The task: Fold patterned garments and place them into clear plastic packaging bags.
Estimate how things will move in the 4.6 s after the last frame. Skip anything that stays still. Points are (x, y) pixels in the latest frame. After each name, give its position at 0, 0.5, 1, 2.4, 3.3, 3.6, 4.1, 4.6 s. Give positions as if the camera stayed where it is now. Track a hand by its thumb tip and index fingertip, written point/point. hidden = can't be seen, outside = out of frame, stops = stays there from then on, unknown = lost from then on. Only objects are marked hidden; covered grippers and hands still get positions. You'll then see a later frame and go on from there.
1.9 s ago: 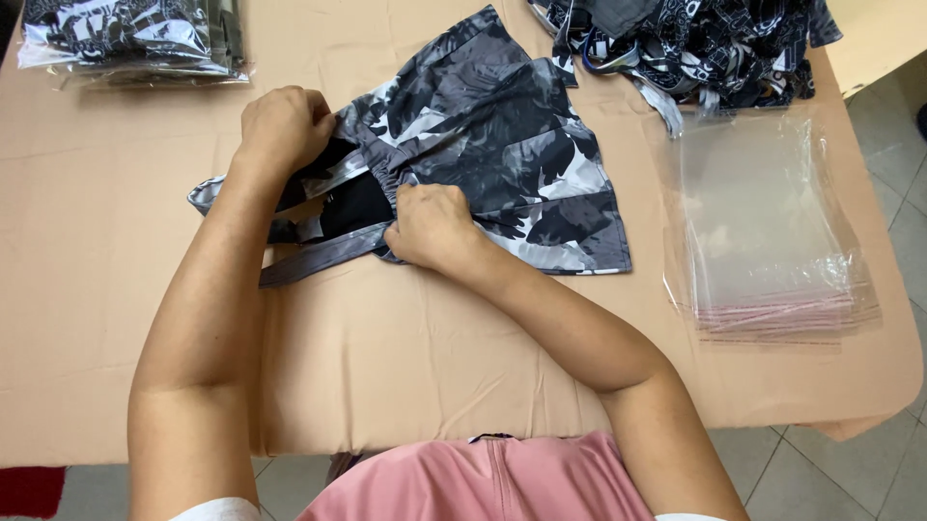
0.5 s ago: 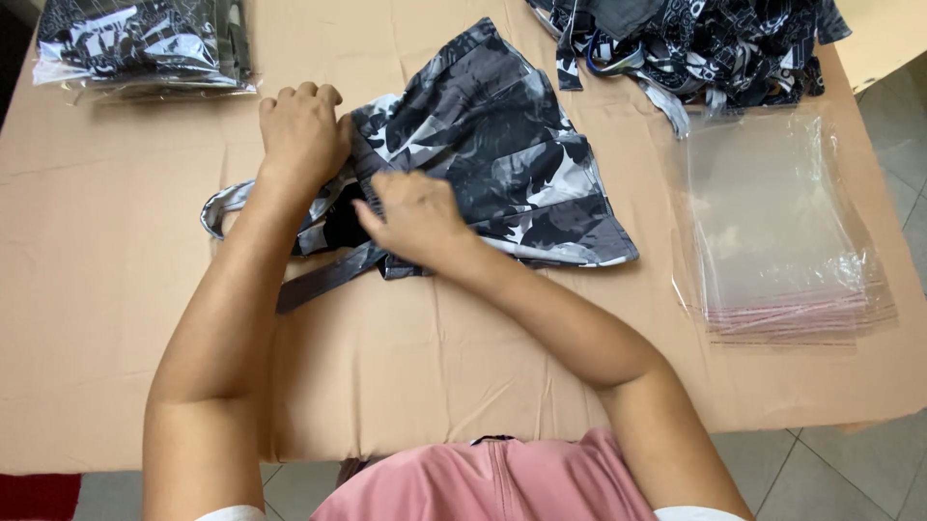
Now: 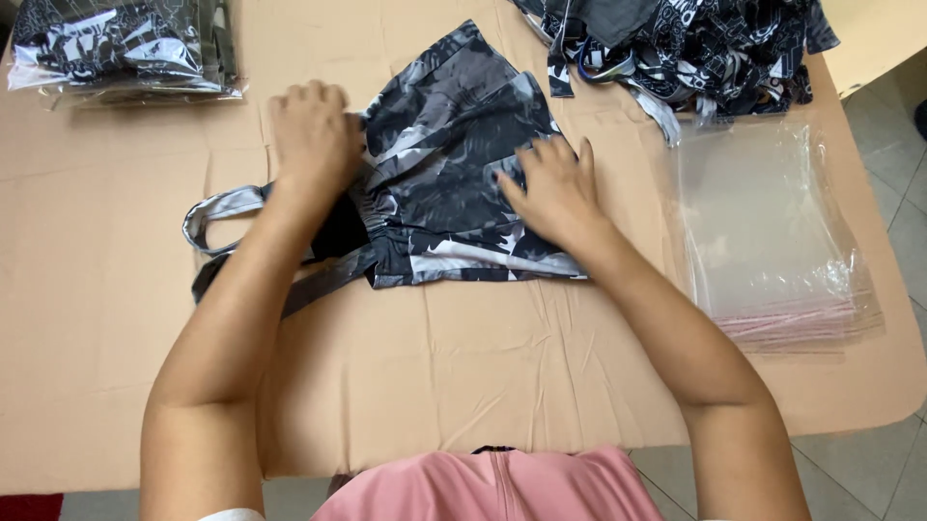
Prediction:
left hand: (356, 113)/(334, 104) (449, 155)/(427, 105) (423, 170)/(403, 116) (266, 218)/(250, 186) (210, 238)/(234, 193) (204, 251)/(201, 235) (234, 218)/(213, 228) (435, 99)/(443, 89)
right hand: (495, 172)/(517, 155) (479, 41)/(486, 36) (378, 114)/(375, 64) (486, 190)/(494, 151) stops

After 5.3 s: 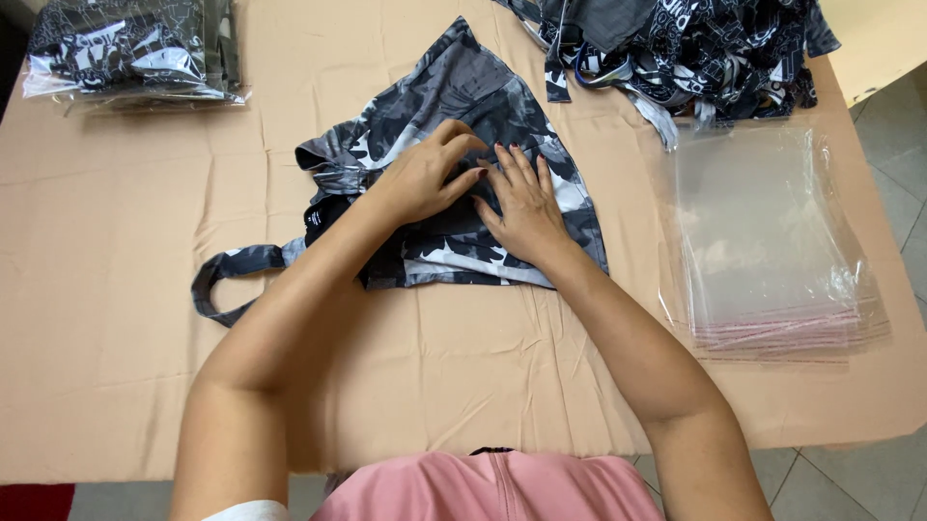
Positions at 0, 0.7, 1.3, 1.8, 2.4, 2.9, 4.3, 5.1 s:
left hand: (481, 174)/(484, 150) (280, 314)/(271, 295) (379, 150)/(395, 145) (528, 152)/(522, 155) (426, 249)/(414, 179) (403, 264)/(393, 194) (407, 270)/(417, 250) (368, 279)/(378, 269)
right hand: (474, 203)/(482, 164) (473, 201)/(478, 163) (474, 199)/(477, 161) (475, 205)/(483, 163) (455, 213)/(464, 182) (458, 161)/(436, 161) (540, 297)/(515, 253) (610, 291)/(589, 286)

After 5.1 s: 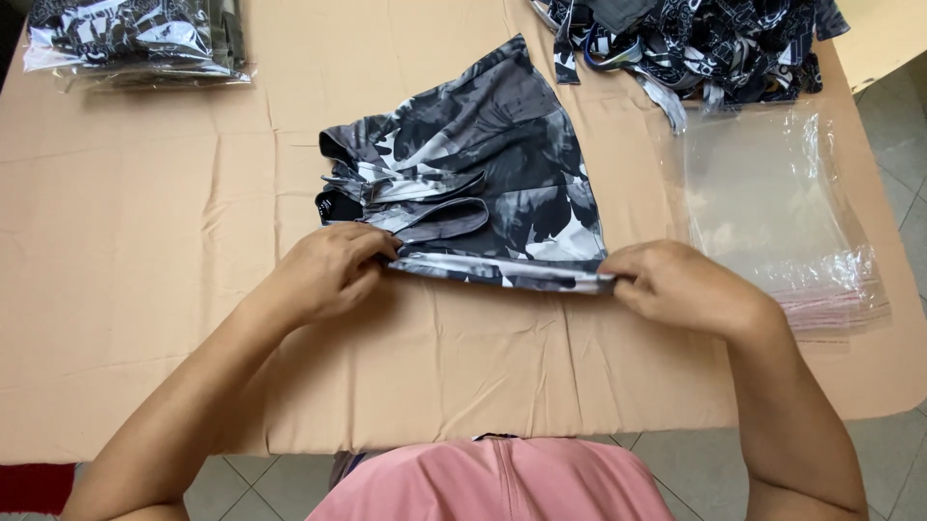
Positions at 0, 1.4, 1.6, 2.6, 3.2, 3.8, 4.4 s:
grey and black patterned dress with straps: (472, 185) (458, 172) (457, 168) (453, 173) (456, 174) (453, 172) (448, 187)
left hand: (376, 270)/(387, 260) (444, 229)/(449, 190) (446, 226)/(451, 180) (446, 228)/(445, 183) (440, 120)/(421, 83) (434, 115)/(427, 106) (457, 135)/(449, 132)
right hand: (621, 287)/(599, 281) (564, 166)/(573, 152) (532, 159)/(547, 111) (511, 185)/(530, 140) (510, 183)/(528, 140) (507, 185)/(525, 135) (500, 128)/(490, 110)

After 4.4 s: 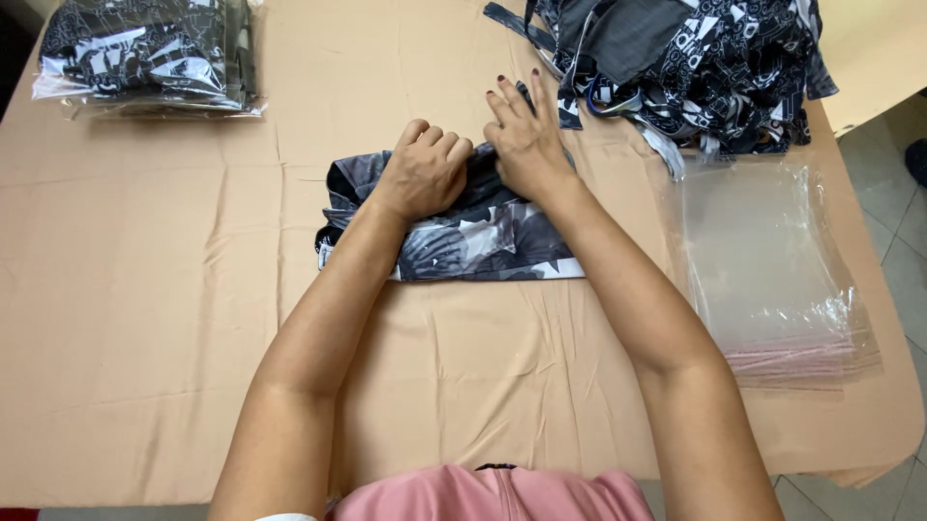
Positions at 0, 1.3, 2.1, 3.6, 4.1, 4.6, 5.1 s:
left hand: (465, 161)/(458, 158) (381, 230)/(385, 189) (441, 211)/(436, 174) (457, 226)/(434, 179) (457, 227)/(433, 179) (464, 236)/(470, 196) (459, 227)/(478, 190)
right hand: (505, 154)/(496, 136) (567, 197)/(557, 186) (454, 198)/(461, 158) (554, 188)/(593, 185) (554, 195)/(583, 204) (555, 185)/(561, 171) (540, 144)/(544, 113)

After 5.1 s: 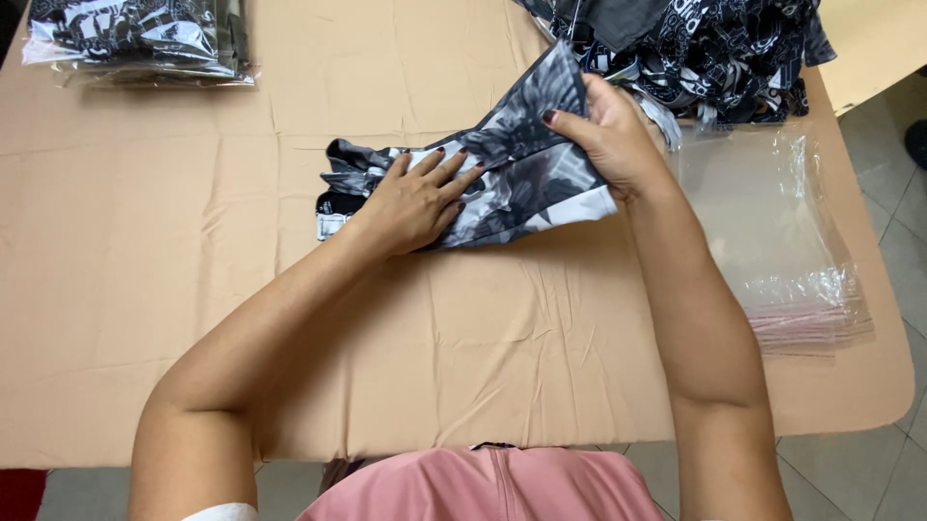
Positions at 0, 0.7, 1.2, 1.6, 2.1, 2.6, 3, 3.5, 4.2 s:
grey and black patterned dress with straps: (471, 184) (471, 192) (449, 193) (508, 194) (513, 198) (511, 197) (504, 194) (439, 180) (433, 181)
left hand: (461, 205)/(481, 167) (460, 149)/(478, 107) (428, 257)/(429, 195) (420, 225)/(441, 170) (485, 220)/(512, 185) (468, 207)/(498, 177) (474, 212)/(500, 198) (421, 153)/(410, 104) (457, 175)/(455, 141)
right hand: (545, 117)/(550, 86) (483, 134)/(499, 96) (448, 148)/(459, 104) (614, 150)/(618, 115) (617, 160)/(623, 128) (621, 164)/(629, 132) (564, 135)/(576, 97) (415, 146)/(420, 108) (473, 156)/(476, 116)

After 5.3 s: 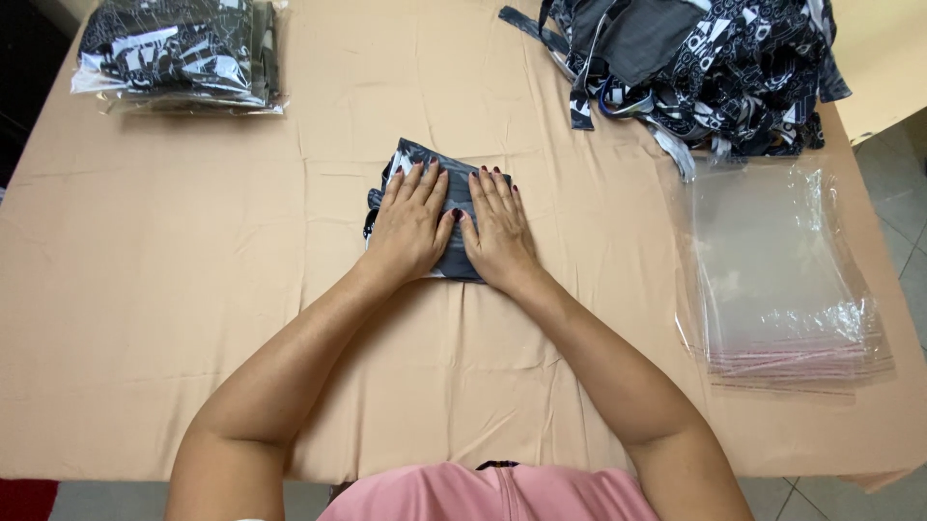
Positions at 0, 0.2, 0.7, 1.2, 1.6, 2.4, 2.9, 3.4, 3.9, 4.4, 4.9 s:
grey and black patterned dress with straps: (445, 217) (443, 216) (441, 209) (438, 206) (442, 187) (458, 202) (465, 195) (462, 203) (462, 203) (475, 200) (475, 200)
left hand: (454, 215)/(446, 175) (455, 213)/(451, 174) (441, 284)/(470, 230) (451, 268)/(469, 216) (450, 226)/(458, 193) (428, 187)/(405, 161) (458, 196)/(461, 154) (457, 204)/(459, 163) stops
right hand: (461, 216)/(470, 177) (464, 210)/(472, 174) (524, 174)/(509, 147) (526, 176)/(509, 148) (530, 174)/(524, 143) (491, 185)/(511, 161) (469, 181)/(474, 143) (467, 191)/(473, 150) (467, 190)/(472, 151) (559, 206)/(575, 166) (671, 256)/(699, 253)

